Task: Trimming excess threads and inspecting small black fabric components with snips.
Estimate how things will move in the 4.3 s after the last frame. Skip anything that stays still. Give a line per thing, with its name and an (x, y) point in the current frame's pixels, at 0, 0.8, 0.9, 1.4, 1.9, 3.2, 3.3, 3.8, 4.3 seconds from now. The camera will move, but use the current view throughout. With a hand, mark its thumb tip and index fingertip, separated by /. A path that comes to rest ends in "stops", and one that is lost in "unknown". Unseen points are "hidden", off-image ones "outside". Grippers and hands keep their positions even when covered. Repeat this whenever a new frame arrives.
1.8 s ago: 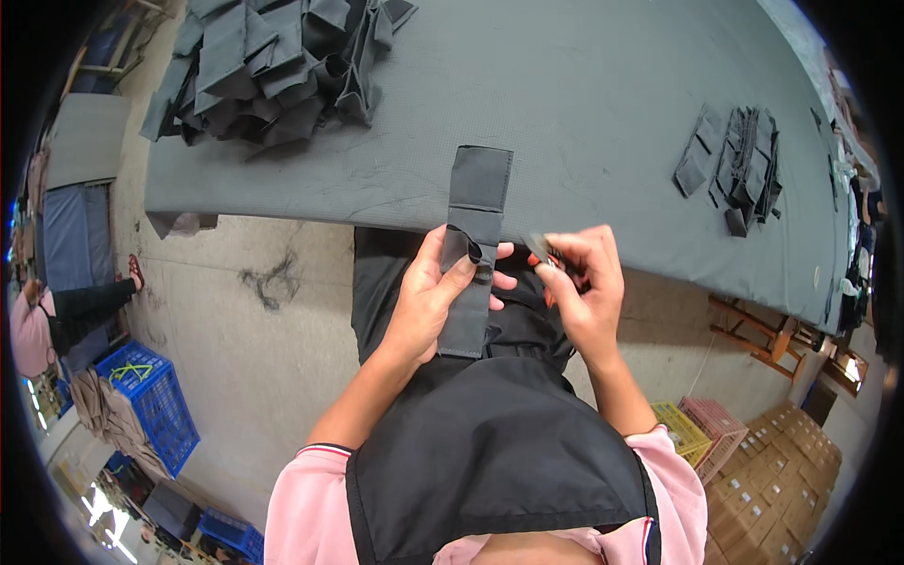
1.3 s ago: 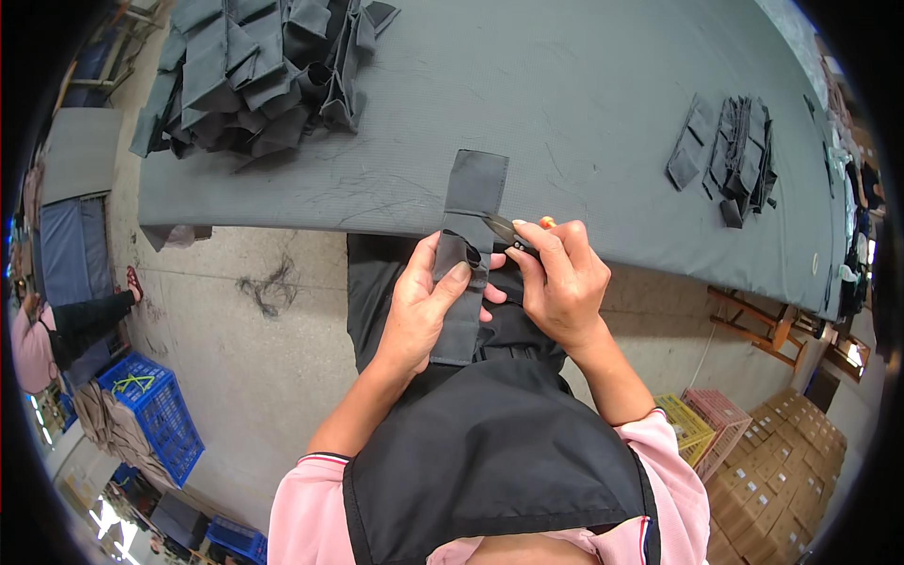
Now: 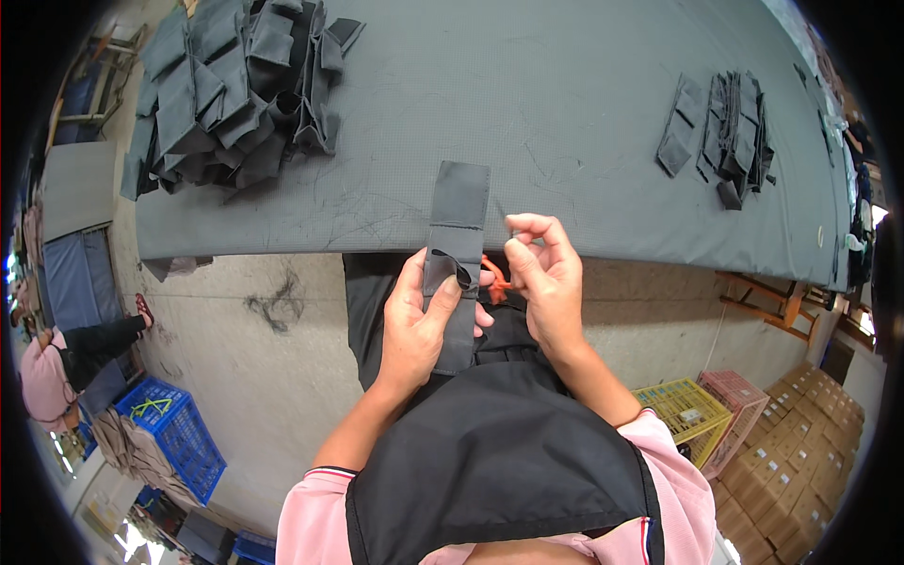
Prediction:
dark gray sewn fabric strip: (455, 263) (454, 258) (450, 256) (458, 257) (453, 257) (471, 265) (469, 266) (472, 270) (406, 217)
black thread snips with orange cord: (513, 233) (562, 227) (556, 247) (514, 241) (526, 245) (493, 245) (493, 243) (495, 253) (497, 318)
left hand: (457, 274)/(456, 249) (457, 265)/(462, 251) (452, 261)/(457, 246) (461, 270)/(451, 236) (459, 270)/(454, 239) (474, 286)/(469, 246) (472, 287)/(468, 246) (476, 291)/(468, 253) (391, 200)/(406, 194)
right hand: (504, 250)/(515, 223) (534, 234)/(543, 216) (529, 253)/(547, 223) (508, 248)/(516, 224) (512, 252)/(518, 231) (500, 251)/(490, 226) (497, 254)/(489, 226) (505, 254)/(496, 233) (488, 325)/(492, 299)

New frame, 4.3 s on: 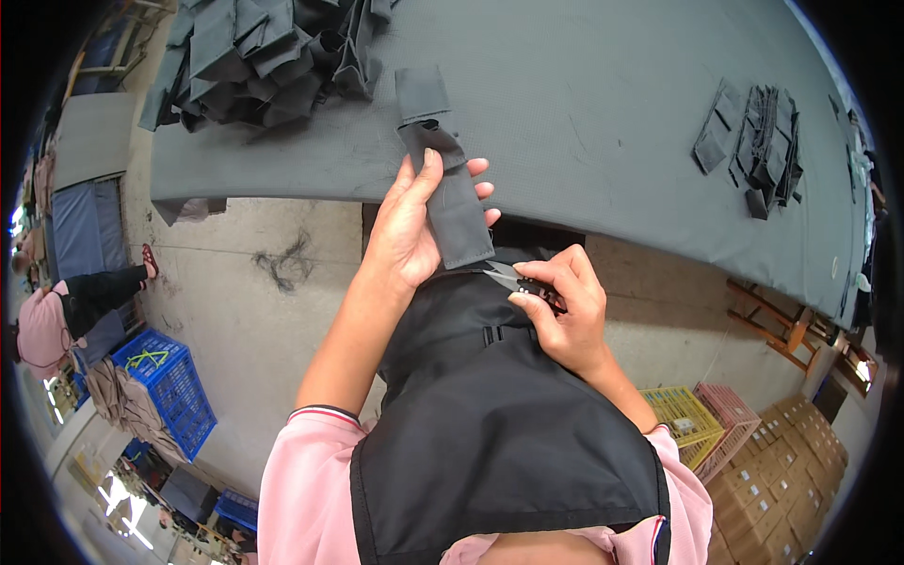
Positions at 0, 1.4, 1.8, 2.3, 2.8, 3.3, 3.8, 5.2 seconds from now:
dark gray sewn fabric strip: (444, 169) (410, 160) (407, 153) (410, 152) (415, 156) (453, 173) (450, 169) (448, 167)
black thread snips with orange cord: (525, 285) (512, 273) (514, 275) (512, 269) (557, 267) (511, 316) (537, 267) (565, 224)
left hand: (431, 149)/(445, 147) (382, 153)/(413, 143) (381, 150)/(398, 132) (376, 151)/(428, 135) (384, 146)/(438, 132) (434, 128)/(462, 127) (437, 129)/(448, 136) (447, 164)/(445, 133)
right hand: (515, 291)/(523, 265) (503, 282)/(517, 257) (500, 277)/(518, 255) (503, 274)/(518, 253) (533, 276)/(556, 244) (516, 290)/(507, 281) (528, 276)/(543, 241) (545, 224)/(546, 243)

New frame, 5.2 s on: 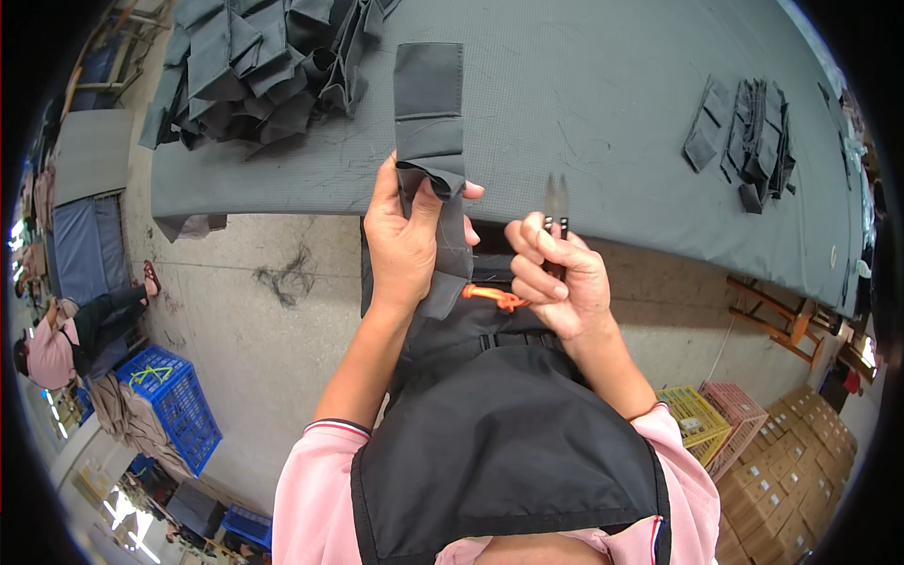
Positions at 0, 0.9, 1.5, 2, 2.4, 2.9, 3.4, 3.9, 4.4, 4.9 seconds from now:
dark gray sewn fabric strip: (438, 179) (492, 203) (506, 259) (502, 210) (454, 178) (452, 186) (428, 190) (436, 181) stops
black thread snips with orange cord: (555, 229) (511, 266) (525, 304) (548, 232) (518, 271) (519, 271) (511, 290) (504, 277) (483, 277) (472, 277)
left hand: (436, 176)/(434, 146) (479, 210)/(473, 164) (471, 241)/(510, 210) (460, 216)/(479, 170) (453, 181)/(435, 148) (455, 191)/(435, 152) (431, 195)/(421, 160) (436, 190)/(438, 168) (432, 193)/(448, 182) (432, 197)/(451, 184)
right hand: (535, 230)/(537, 249) (492, 266)/(490, 268) (511, 269)/(511, 278) (536, 233)/(521, 249) (517, 278)/(523, 248) (524, 281)/(522, 255) (516, 288)/(498, 274) (505, 285)/(510, 262) (492, 284)/(494, 261) (493, 290)/(485, 270)

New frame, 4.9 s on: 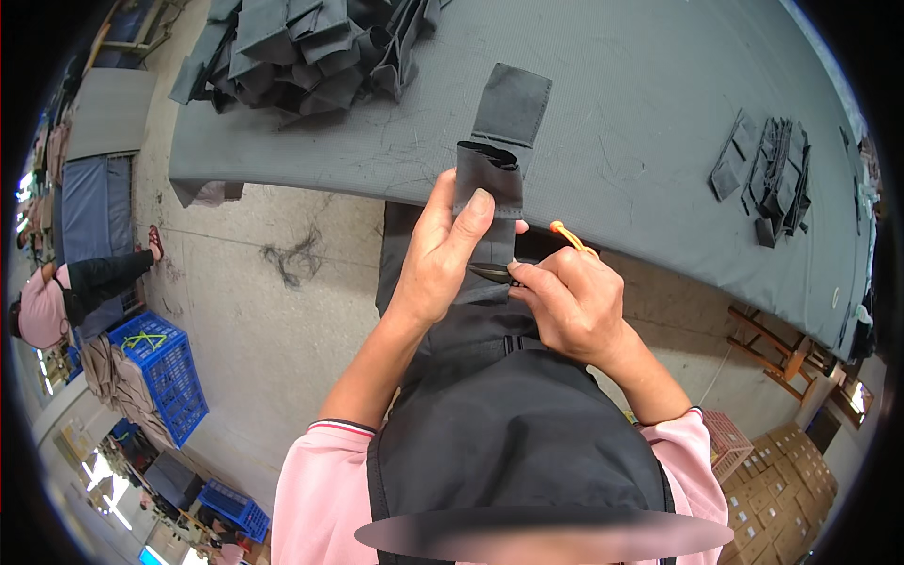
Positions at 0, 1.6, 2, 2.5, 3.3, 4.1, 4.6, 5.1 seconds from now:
dark gray sewn fabric strip: (492, 181) (501, 208) (498, 191) (497, 192) (502, 188) (512, 191) (517, 191) (520, 191)
black thread snips with orange cord: (506, 275) (540, 333) (566, 311) (569, 269) (563, 274) stops
left hand: (485, 191)/(499, 182) (504, 208)/(454, 153) (529, 262)/(521, 201) (496, 259)/(515, 194) (488, 267)/(515, 200) (496, 257)/(523, 201) (501, 263)/(524, 201) (500, 267)/(526, 196)
right hand: (523, 291)/(522, 270) (522, 305)/(520, 286) (551, 291)/(558, 264) (563, 276)/(579, 262) (559, 282)/(576, 266) stops

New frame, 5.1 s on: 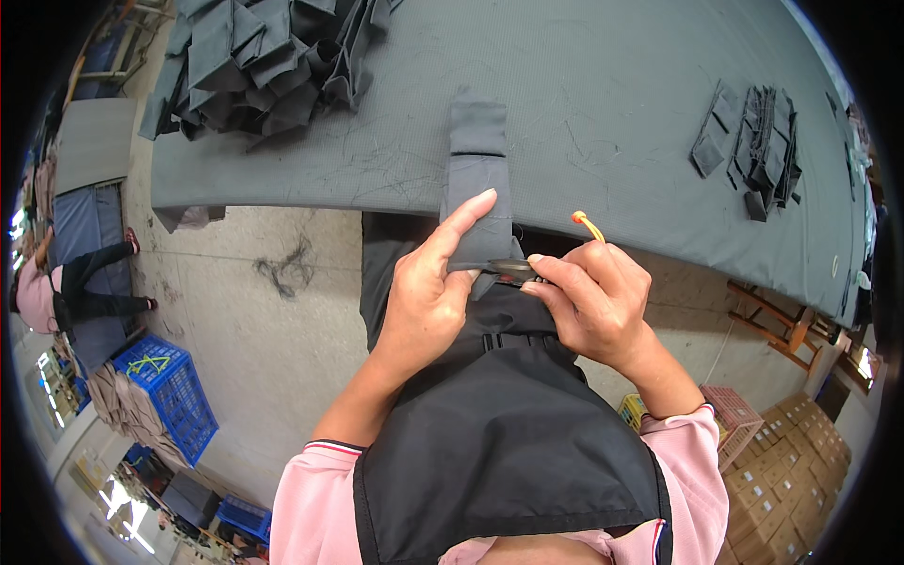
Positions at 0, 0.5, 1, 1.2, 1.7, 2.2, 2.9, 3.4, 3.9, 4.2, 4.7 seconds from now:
dark gray sewn fabric strip: (479, 189) (480, 181) (473, 188) (484, 182) (491, 168) (514, 153) (496, 156) (506, 148) (506, 144) (513, 140) (507, 137)
black thread snips with orange cord: (528, 271) (545, 269) (547, 306) (568, 238) (537, 171) (556, 163) (531, 189) (536, 192) (526, 202) (536, 188) (536, 193)
left hand: (466, 269)/(484, 194) (465, 264)/(479, 181) (480, 261)/(437, 164) (488, 261)/(438, 166) (489, 275)/(488, 238) (426, 243)/(434, 251) (468, 247)/(462, 231) (407, 222)/(396, 226) (448, 231)/(440, 231) (423, 211)/(414, 225) (478, 244)/(472, 239)
right hand: (531, 285)/(544, 262) (537, 288)/(547, 261) (540, 320)/(540, 289) (527, 246)/(536, 211) (506, 177)/(525, 188) (525, 171)/(541, 183) (499, 194)/(521, 200) (499, 193)/(520, 202) (490, 203)/(518, 203) (501, 186)/(527, 194) (499, 181)/(518, 181)

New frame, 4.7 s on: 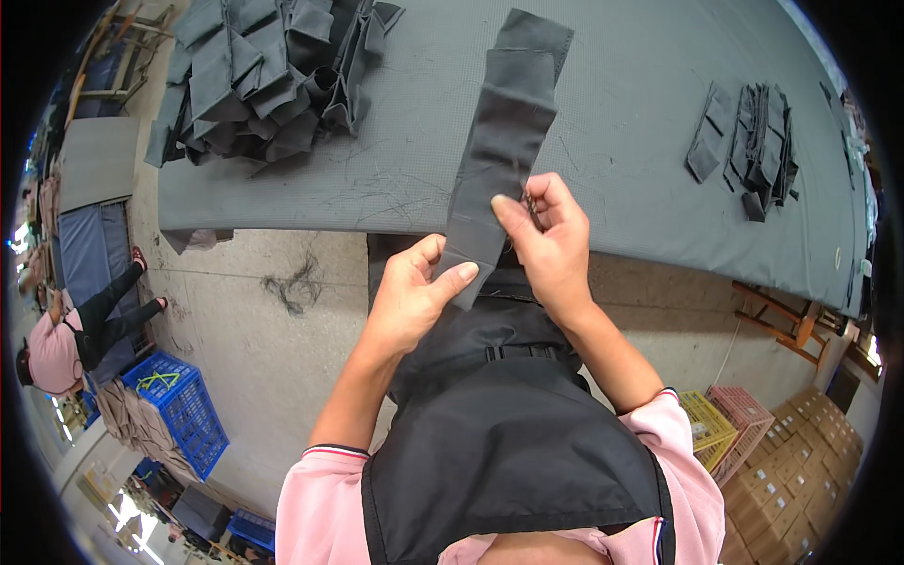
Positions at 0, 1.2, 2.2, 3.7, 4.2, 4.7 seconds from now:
dark gray sewn fabric strip: (503, 158) (485, 171) (508, 175) (473, 281) (462, 288) (460, 285)
black thread snips with orange cord: (533, 212) (589, 253) (533, 165) (506, 201) (531, 273) (547, 271)
left hand: (478, 264)/(473, 258) (472, 233)/(475, 225) (493, 281)/(488, 272) (485, 291)/(457, 267) (466, 270)/(458, 257) (468, 273)/(455, 258)
right hand: (497, 202)/(515, 201) (544, 275)/(552, 268) (514, 187)/(517, 174) (483, 209)/(478, 203) (525, 281)/(532, 254) (536, 277)/(540, 252)

